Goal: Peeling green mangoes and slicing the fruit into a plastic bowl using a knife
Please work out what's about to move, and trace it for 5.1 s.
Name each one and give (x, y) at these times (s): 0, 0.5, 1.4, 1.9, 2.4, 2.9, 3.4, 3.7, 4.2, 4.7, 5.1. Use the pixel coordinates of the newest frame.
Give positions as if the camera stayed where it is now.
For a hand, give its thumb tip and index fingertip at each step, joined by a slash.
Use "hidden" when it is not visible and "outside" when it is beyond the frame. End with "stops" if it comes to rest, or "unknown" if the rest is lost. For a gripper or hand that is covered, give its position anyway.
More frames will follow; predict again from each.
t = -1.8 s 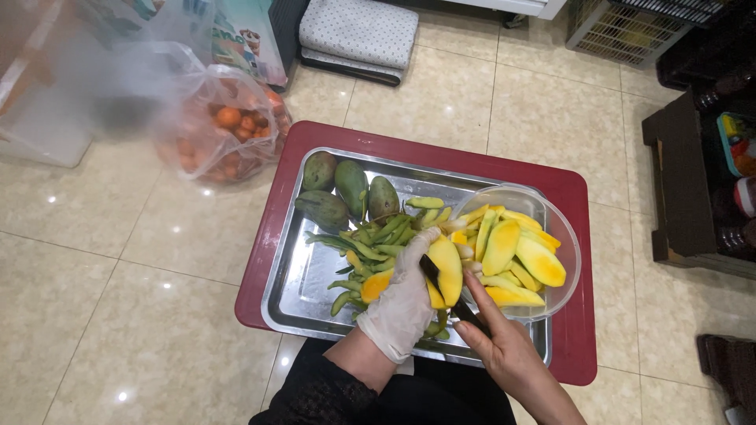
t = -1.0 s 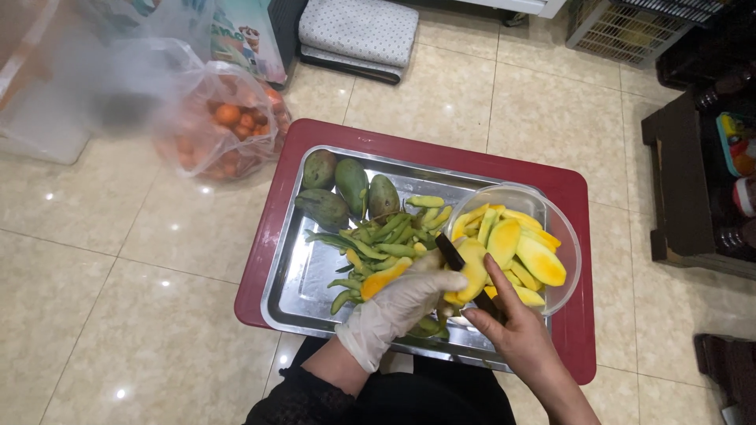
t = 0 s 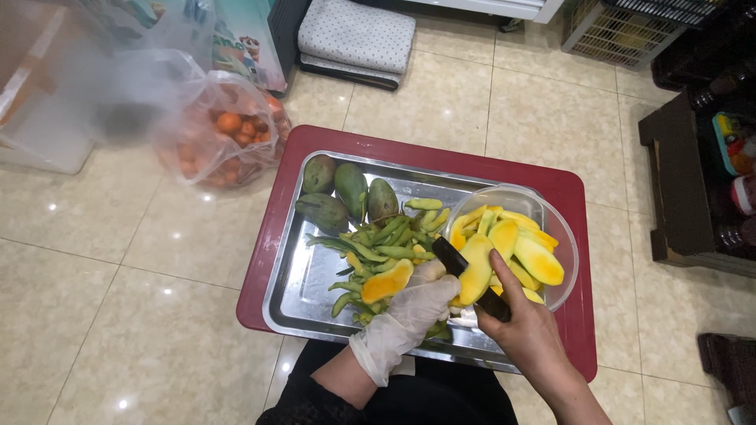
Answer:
dark-bladed knife: (477, 290) (475, 290) (483, 261) (482, 251) (529, 246) (569, 255) (599, 288) (601, 301) (603, 314) (612, 329) (573, 332)
peeled mango core: (458, 287) (451, 285) (462, 271) (467, 272) (466, 268) (398, 262) (373, 265) stops
thin yellow mango slice: (475, 270) (469, 274) (479, 268) (485, 269) (512, 252) (538, 256) hidden hidden hidden hidden hidden
long yellow mango slice: (503, 241) (503, 241) (503, 241) (503, 241) (503, 241) (503, 241) (503, 241) (504, 240) (505, 239) (511, 215) (472, 238)
left hand: (455, 283)/(464, 283) (452, 281)/(458, 280) (467, 269)/(470, 256) (471, 268)/(474, 258) (452, 280)/(465, 257) (400, 280)/(376, 237) (459, 254)/(477, 232) (504, 239)/(556, 236) (476, 264)/(490, 254) (505, 219)/(498, 204) (475, 232)/(483, 206)
right hand: (479, 314)/(492, 252) (474, 313)/(501, 249) (480, 290)/(488, 247) (481, 283)/(486, 252) (529, 276)/(545, 243) (565, 274)/(579, 247) (585, 288)/(592, 261) (588, 302)/(593, 276) (590, 316)/(595, 289) (606, 322)/(617, 298) (565, 329)/(577, 289)

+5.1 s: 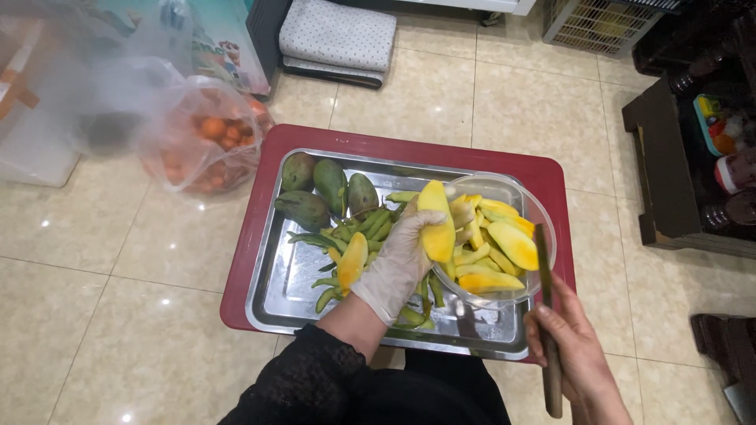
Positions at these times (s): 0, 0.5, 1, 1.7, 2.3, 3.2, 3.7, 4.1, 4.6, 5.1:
dark-bladed knife: (548, 313) (475, 312) (469, 306) (469, 307) (475, 301) (461, 284) (469, 278) (472, 264) (477, 259) (514, 237)
long yellow mango slice: (436, 221) (438, 228) (441, 236) (454, 263) (472, 286) (461, 297) (470, 284) (474, 277) stops
left hand: (445, 218)/(454, 192) (413, 193)/(446, 184) (418, 200)/(445, 186) (446, 223)/(464, 212) (462, 247)/(470, 239) (487, 295)/(488, 285) (488, 293)/(483, 288) (491, 282)/(482, 277) (491, 282)/(482, 264) (489, 288)/(485, 256)
right hand: (540, 310)/(552, 270) (482, 319)/(475, 275) (472, 315)/(475, 271) (468, 329)/(483, 269) (461, 313)/(481, 254) (481, 325)/(486, 244) (484, 315)/(496, 236) (486, 299)/(496, 239) (485, 296)/(493, 236) (507, 263)/(522, 247)

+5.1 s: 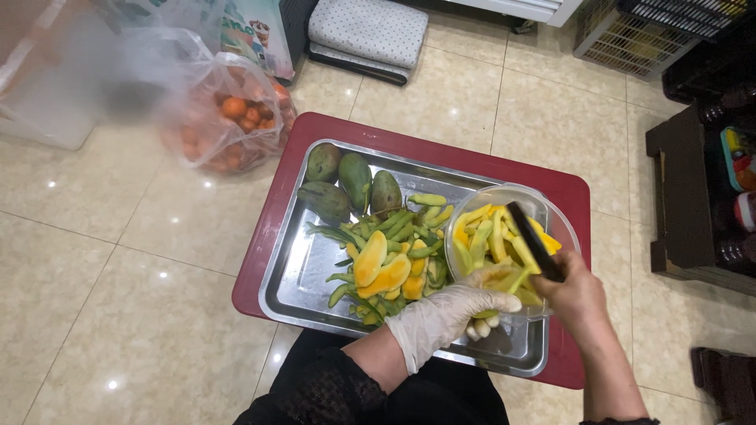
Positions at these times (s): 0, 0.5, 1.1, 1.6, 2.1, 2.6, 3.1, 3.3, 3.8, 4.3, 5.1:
dark-bladed knife: (541, 255) (571, 264) (545, 252) (552, 263) (523, 269) (485, 328) (486, 323) (488, 320) (505, 306) (524, 306) (484, 325)
wide yellow mango slice: (541, 262) (541, 262) (526, 266) (524, 258) (494, 277) (456, 240) (459, 248) (464, 255) (486, 281) (481, 282) (465, 257)
left hand: (519, 307)/(513, 271) (493, 281)/(478, 232) (488, 284)/(485, 267) (493, 285)/(490, 271) (510, 246)/(500, 243) (445, 216)/(444, 193) (448, 226)/(452, 210) (454, 233)/(463, 218) (488, 254)/(500, 243) (480, 258)/(484, 239) (451, 236)/(454, 219)
right hand: (531, 280)/(547, 265) (568, 275)/(577, 241) (523, 270)/(551, 230) (529, 264)/(557, 234) (500, 286)/(526, 235) (484, 344)/(497, 292) (486, 335)/(495, 290) (486, 330)/(494, 287) (501, 303)/(514, 259) (540, 279)/(503, 282) (490, 334)/(483, 287)

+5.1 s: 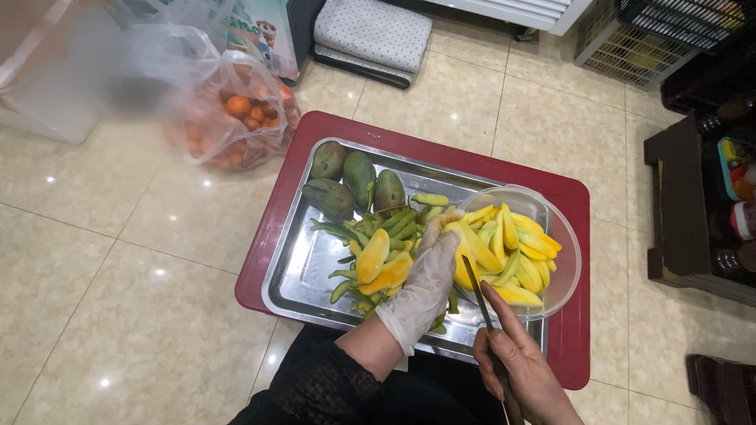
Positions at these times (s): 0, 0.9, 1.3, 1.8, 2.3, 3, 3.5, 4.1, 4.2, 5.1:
dark-bladed knife: (487, 321) (485, 310) (487, 306) (488, 294) (485, 281) (508, 268) (571, 285) (527, 280) (527, 281) (413, 281)
wide yellow mango slice: (469, 254) (482, 276) (481, 281) (485, 290) (476, 304) (492, 303) (514, 267) hidden hidden hidden
green mango: (328, 198) (328, 198) (328, 198) (328, 198) (328, 198) (328, 198) (328, 198) (328, 198) (321, 197) (354, 230)
left hand: (455, 234)/(457, 217) (472, 250)/(482, 241) (474, 254)/(485, 244) (473, 260)/(482, 248) (499, 287)/(505, 262) (510, 308)/(512, 287) (515, 230)/(492, 208) (352, 217)/(359, 179) (350, 223)/(341, 178) (359, 258)/(357, 199)
right hand: (492, 330)/(486, 285) (484, 316)/(491, 266) (476, 322)/(490, 261) (473, 317)/(491, 249) (486, 314)/(507, 248) (511, 292)/(524, 280) (546, 291)/(581, 248) (518, 297)/(542, 246) (518, 299)/(541, 246) (417, 306)/(425, 248)

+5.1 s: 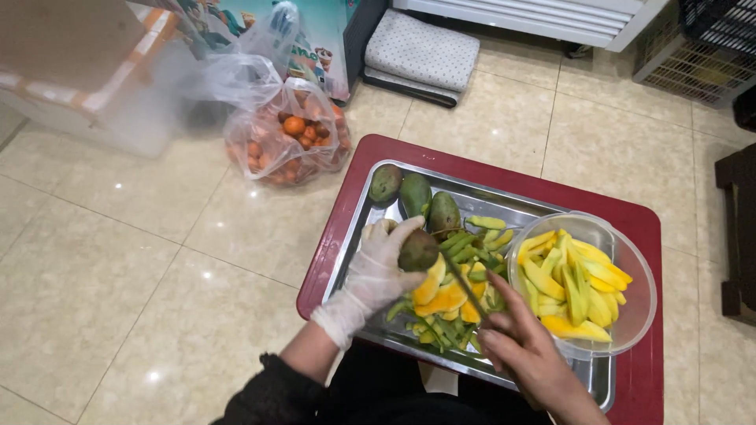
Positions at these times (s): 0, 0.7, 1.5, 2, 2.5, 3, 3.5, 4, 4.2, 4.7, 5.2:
dark-bladed knife: (478, 307) (450, 322) (435, 304) (421, 292) (416, 265) (439, 300) (459, 291) (473, 304) (470, 292) (469, 284) (472, 283)
green mango: (417, 251) (425, 288) (412, 280) (390, 278) (379, 265) (416, 267) (438, 286) (441, 287) (443, 292) (439, 287) (424, 283)
left hand: (420, 279)/(420, 221) (434, 310)/(424, 253) (419, 305)/(404, 244) (395, 308)/(400, 254) (377, 286)/(383, 219) (388, 247)/(410, 242) (418, 252)/(437, 249) (426, 255)/(443, 249) (430, 265)/(436, 253) (430, 257)/(438, 250) (422, 249)/(426, 257)
right hand: (485, 333)/(490, 273) (445, 338)/(449, 280) (426, 318)/(436, 276) (418, 311)/(417, 270) (418, 290)/(420, 269) (435, 323)/(448, 260) (454, 319)/(462, 282) (466, 318)/(474, 266) (466, 308)/(463, 261) (462, 296)/(462, 256) (463, 297)/(464, 257)

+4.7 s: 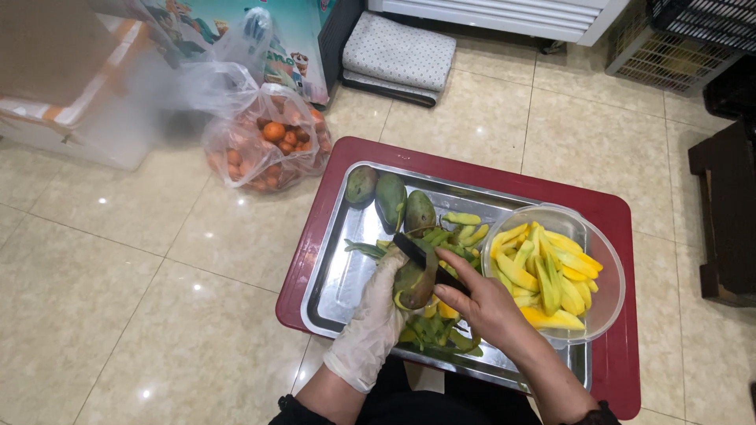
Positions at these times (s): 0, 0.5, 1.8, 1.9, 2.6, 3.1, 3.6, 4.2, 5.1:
dark-bladed knife: (444, 277) (447, 277) (460, 247) (473, 250) (451, 302) (440, 272) (440, 278) (431, 259) (436, 267)
green mango: (415, 282) (400, 279) (409, 277) (405, 272) (411, 262) (415, 264) (411, 254) (417, 261) (413, 264)
left hand: (405, 253)/(414, 245) (397, 245)/(403, 253) (403, 251)/(416, 259) (397, 243)/(413, 242) (397, 238)/(411, 243) (398, 243)/(417, 245) (394, 233)/(399, 225) (408, 236)/(411, 235) (410, 240)/(410, 245)
right hand: (436, 289)/(437, 250) (439, 290)/(440, 251) (456, 264)/(463, 230) (464, 267)/(478, 231) (443, 316)/(452, 268) (435, 286)/(442, 247) (433, 290)/(444, 250) (420, 268)/(433, 236) (430, 279)/(440, 244)

